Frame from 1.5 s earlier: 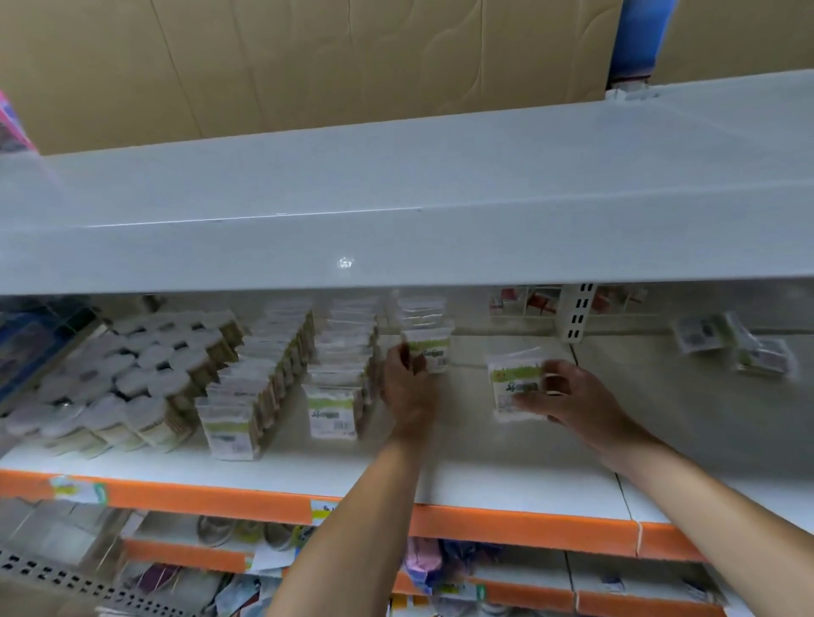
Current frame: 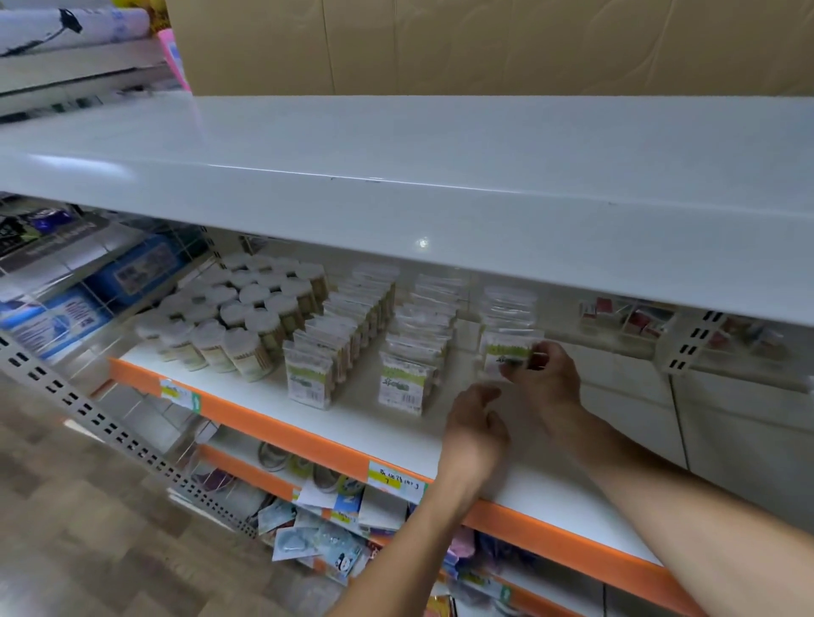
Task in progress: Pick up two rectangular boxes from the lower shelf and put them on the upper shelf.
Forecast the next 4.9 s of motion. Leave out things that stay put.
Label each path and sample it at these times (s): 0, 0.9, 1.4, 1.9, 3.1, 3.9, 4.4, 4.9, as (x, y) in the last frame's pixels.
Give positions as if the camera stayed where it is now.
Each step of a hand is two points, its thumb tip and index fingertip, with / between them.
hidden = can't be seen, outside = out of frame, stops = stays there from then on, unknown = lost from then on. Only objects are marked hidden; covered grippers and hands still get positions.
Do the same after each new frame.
clear rectangular pack with green and white label: outside outside outside outside outside outside (800, 448) (704, 449)
left hand: (485, 413)/(495, 389) (488, 417)/(510, 387) (640, 436)/(669, 415) outside outside outside outside/(811, 454) (746, 493)/(718, 468)
right hand: (499, 367)/(522, 351) (503, 364)/(543, 353) (683, 412)/(694, 399) outside outside outside outside outside

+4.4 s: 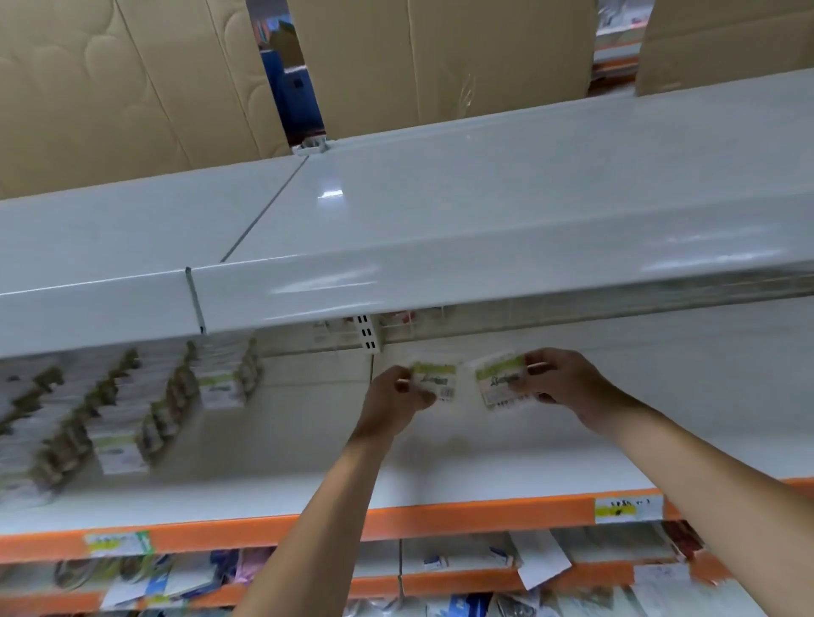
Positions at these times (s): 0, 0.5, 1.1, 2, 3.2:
clear rectangular pack with green and white label: (434, 380) (361, 407) (254, 428) (228, 405) hidden
clear rectangular pack with green and white label: (501, 380) (442, 405) (324, 425) (239, 437) (206, 412)
left hand: (432, 398)/(420, 384) (364, 432)/(348, 421) (250, 450)/(225, 445) (200, 427)/(189, 427) (164, 456)/(160, 423)
right hand: (511, 387)/(512, 369) (454, 412)/(455, 392) (332, 432)/(336, 410) (245, 445)/(252, 424) (209, 424)/(221, 402)

